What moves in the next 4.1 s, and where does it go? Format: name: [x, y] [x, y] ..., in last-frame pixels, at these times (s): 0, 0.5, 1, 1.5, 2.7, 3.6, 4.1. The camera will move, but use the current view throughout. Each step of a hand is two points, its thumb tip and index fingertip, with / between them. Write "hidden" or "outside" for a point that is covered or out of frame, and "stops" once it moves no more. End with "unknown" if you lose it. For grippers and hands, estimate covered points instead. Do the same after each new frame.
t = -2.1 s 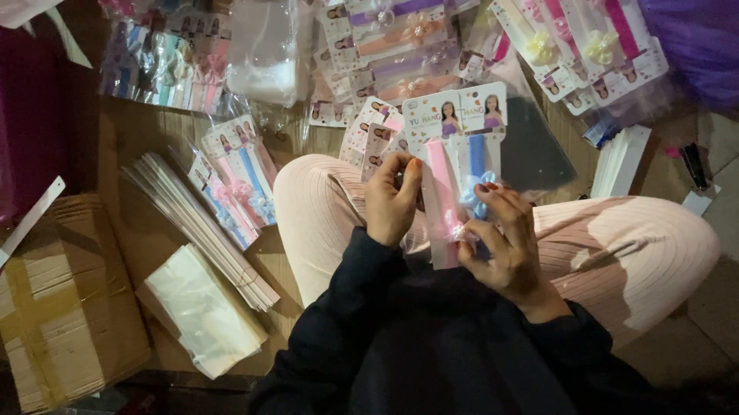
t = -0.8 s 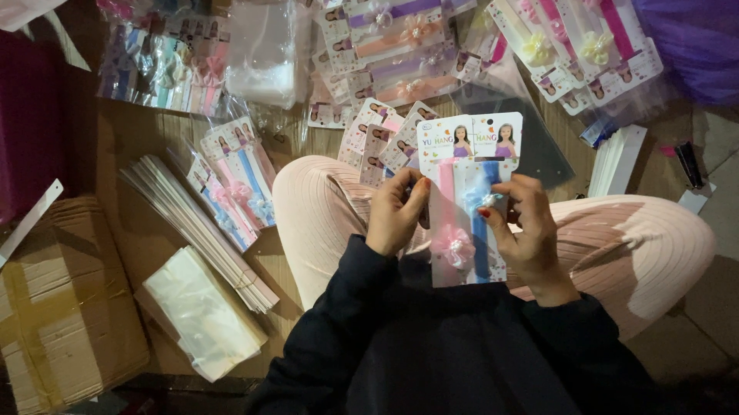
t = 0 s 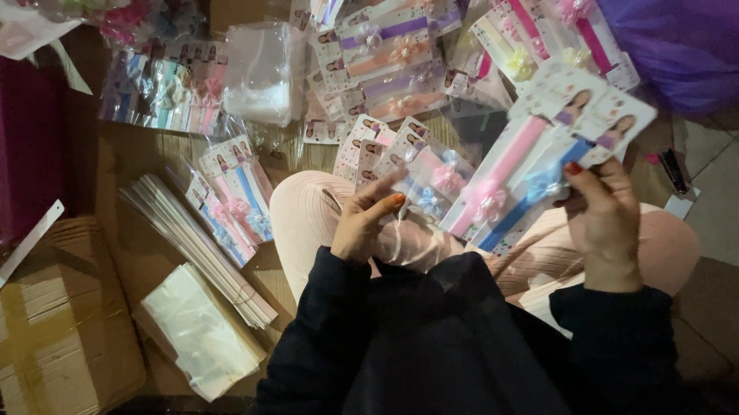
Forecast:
card with pink and blue flower headbands: [540, 164] [674, 105] [627, 104] [549, 135] [496, 196] [477, 200] [480, 204]
clear plastic sleeve: [421, 219] [446, 230] [451, 237] [464, 231] [472, 227] [465, 219] [471, 222]
left hand: [401, 199]/[403, 171] [424, 210]/[432, 201] [441, 216]/[455, 205] [439, 209]/[452, 204] [450, 194]/[463, 196] [446, 186]/[456, 190] [445, 222]/[444, 169]
right hand: [571, 169]/[577, 146] outside/[738, 80] [675, 119]/[712, 64] [579, 141]/[599, 116] [556, 147]/[557, 124] [541, 157]/[546, 140] [538, 149]/[547, 130]

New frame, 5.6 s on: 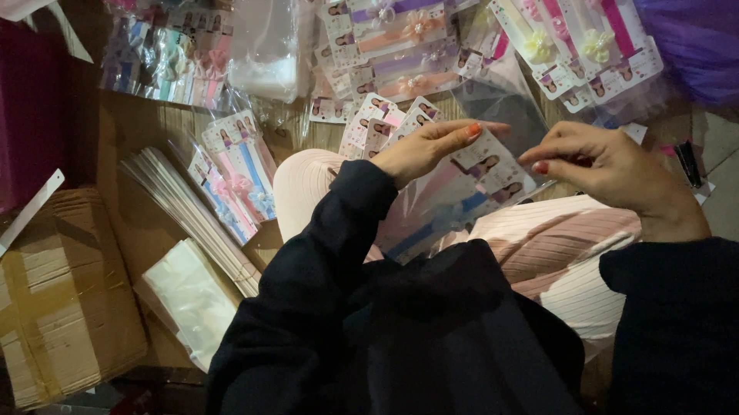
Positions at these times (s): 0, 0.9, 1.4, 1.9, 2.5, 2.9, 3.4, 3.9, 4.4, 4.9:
card with pink and blue flower headbands: [450, 196] [461, 184] [456, 190] [450, 203] [462, 183] [463, 209] [436, 224] [219, 188] [220, 189] [225, 183]
clear plastic sleeve: [446, 201] [456, 189] [451, 194] [448, 205] [459, 188] [462, 212] [436, 224] [219, 188] [220, 189] [225, 183]
clear plastic sleeve: hidden hidden hidden hidden hidden hidden hidden hidden [499, 129] [514, 136]
left hand: [478, 130]/[507, 131] [433, 183]/[424, 192] [425, 189]/[427, 201] [421, 184]/[433, 187] [428, 178]/[433, 192] [444, 169]/[452, 148] [431, 152]/[436, 147] [163, 157]/[163, 156] [186, 169]/[168, 161] [358, 168]/[354, 151]
right hand: [538, 167]/[519, 159] [553, 159]/[543, 154] [548, 166]/[531, 161] [537, 178]/[523, 179] [540, 145]/[541, 132] [525, 155]/[517, 144] [499, 166]/[489, 152] [539, 156]/[533, 146] [547, 156]/[544, 149] [507, 162]/[515, 151]

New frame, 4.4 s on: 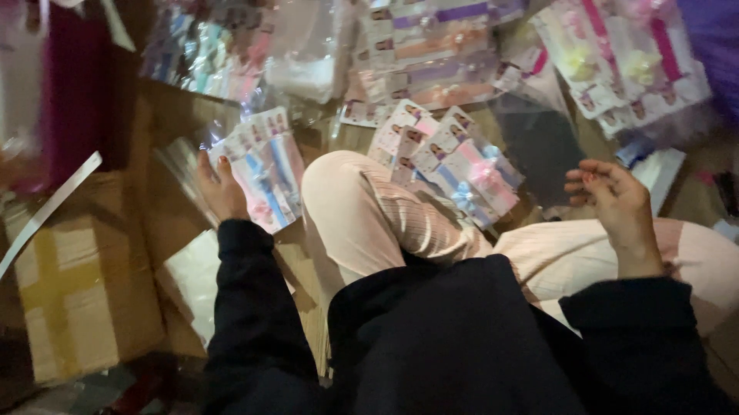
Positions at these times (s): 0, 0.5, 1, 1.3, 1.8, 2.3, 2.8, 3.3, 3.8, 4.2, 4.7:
card with blue and pink flower headbands: [468, 168] [468, 168] [468, 168] [468, 168] [481, 159] [548, 126] [526, 177] [524, 175] [514, 175] [529, 183] [533, 175]
clear plastic sleeve: [537, 144] [546, 152] [537, 141] [497, 168] [421, 183] [411, 167] [453, 198] [457, 198] [449, 194] hidden hidden
left hand: [220, 161]/[203, 151] [392, 173]/[390, 156] [409, 183]/[407, 165] [485, 230]/[512, 213] [397, 202]/[400, 194] [391, 178]/[392, 155] [453, 167]/[457, 183] [450, 169]/[456, 186] [444, 160]/[449, 173] [476, 180]/[472, 183] [456, 188]/[460, 200]
right hand: [585, 175]/[582, 167] [537, 177]/[546, 167] [544, 171]/[544, 170] [508, 193]/[508, 183] [495, 177]/[502, 167] [533, 165]/[543, 161] [487, 223]/[501, 186] [485, 231]/[497, 221] [497, 232]/[518, 201] [510, 209]/[509, 192] [474, 238]/[481, 198]

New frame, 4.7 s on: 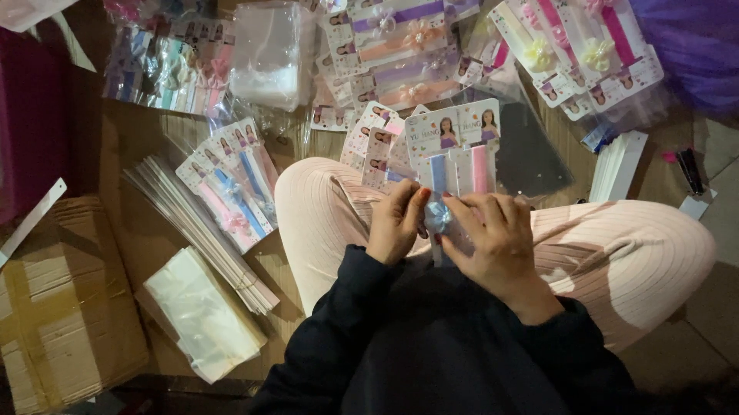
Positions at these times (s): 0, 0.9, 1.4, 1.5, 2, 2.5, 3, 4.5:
card with blue and pink flower headbands: [460, 184] [455, 183] [524, 167] [528, 168] [494, 190] [499, 181] [525, 163] [642, 76]
clear plastic sleeve: hidden hidden [416, 217] [419, 217] [446, 196] [447, 204] [446, 240] [455, 228]
left hand: [422, 190]/[428, 202] [419, 190]/[424, 205] [408, 190]/[351, 144] [411, 191]/[410, 164] [448, 195]/[449, 199] [442, 195]/[450, 193] [452, 224]/[449, 229] [442, 198]/[450, 191]
right hand: [444, 239]/[445, 199] [475, 199]/[495, 171] [546, 176]/[552, 150] [548, 175]/[554, 151] [511, 183]/[514, 163] [515, 179]/[521, 164] [542, 168]/[554, 167] [689, 94]/outside

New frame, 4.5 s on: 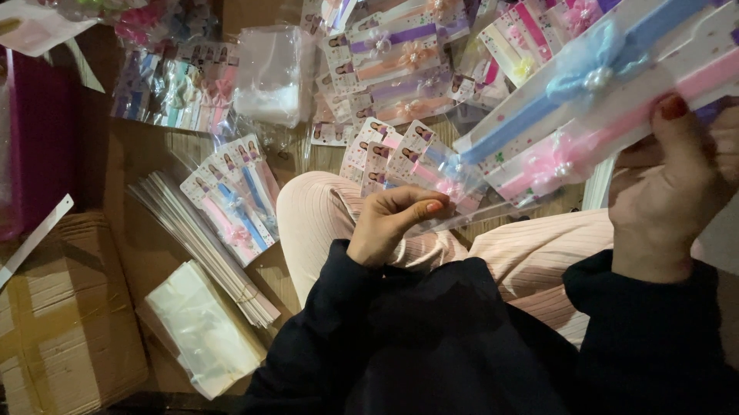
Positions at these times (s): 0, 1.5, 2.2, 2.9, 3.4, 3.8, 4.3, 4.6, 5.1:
card with blue and pink flower headbands: [612, 92] [500, 170] [473, 200] [440, 232] [440, 233] [425, 235] [300, 216] [202, 214] [232, 212]
clear plastic sleeve: [450, 236] [461, 232] [454, 228] [438, 234] [438, 235] [423, 237] [300, 216] [202, 214] [232, 212]
left hand: [437, 207]/[444, 201] [436, 198]/[445, 200] [432, 192]/[441, 191] [449, 179]/[460, 179] [442, 167]/[461, 168] [396, 172]/[413, 166] [261, 204]/[267, 202] [172, 213]/[169, 223] [238, 194]/[216, 182]
right hand: [656, 108]/[706, 63] [550, 132]/[572, 100] [532, 163]/[530, 136] [495, 221]/[480, 196] [496, 205]/[485, 166] [489, 183]/[481, 178] [491, 184]/[486, 168] [496, 188]/[495, 181] [494, 190]/[505, 178]

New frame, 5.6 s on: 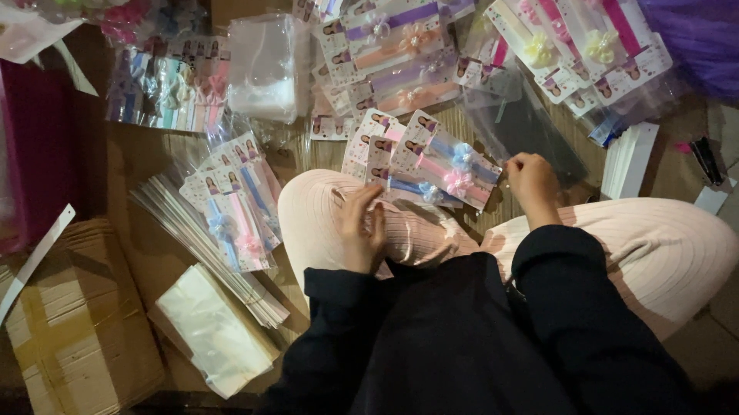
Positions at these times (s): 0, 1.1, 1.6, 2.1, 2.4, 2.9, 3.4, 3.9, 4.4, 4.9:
card with pink and blue flower headbands: [448, 160] [449, 175] [461, 186] [469, 193] [455, 188] [420, 175] [429, 175] [419, 176] stops
clear plastic sleeve: [514, 133] [429, 203] [437, 213] hidden hidden hidden hidden hidden hidden hidden
left hand: [380, 204]/[381, 188] [437, 183]/[403, 161] [442, 185]/[436, 177] [456, 193]/[447, 189] [425, 179]/[427, 175] [382, 176]/[386, 171] [420, 171]/[405, 169] [413, 173]/[393, 170] stops
right hand: [512, 166]/[509, 167] [464, 197]/[467, 185] [463, 203]/[463, 185] [465, 192]/[471, 174] [461, 195]/[478, 170] [457, 218]/[460, 213] [462, 219]/[470, 203] [464, 220]/[472, 208] [465, 222]/[479, 216] [461, 221]/[475, 202]

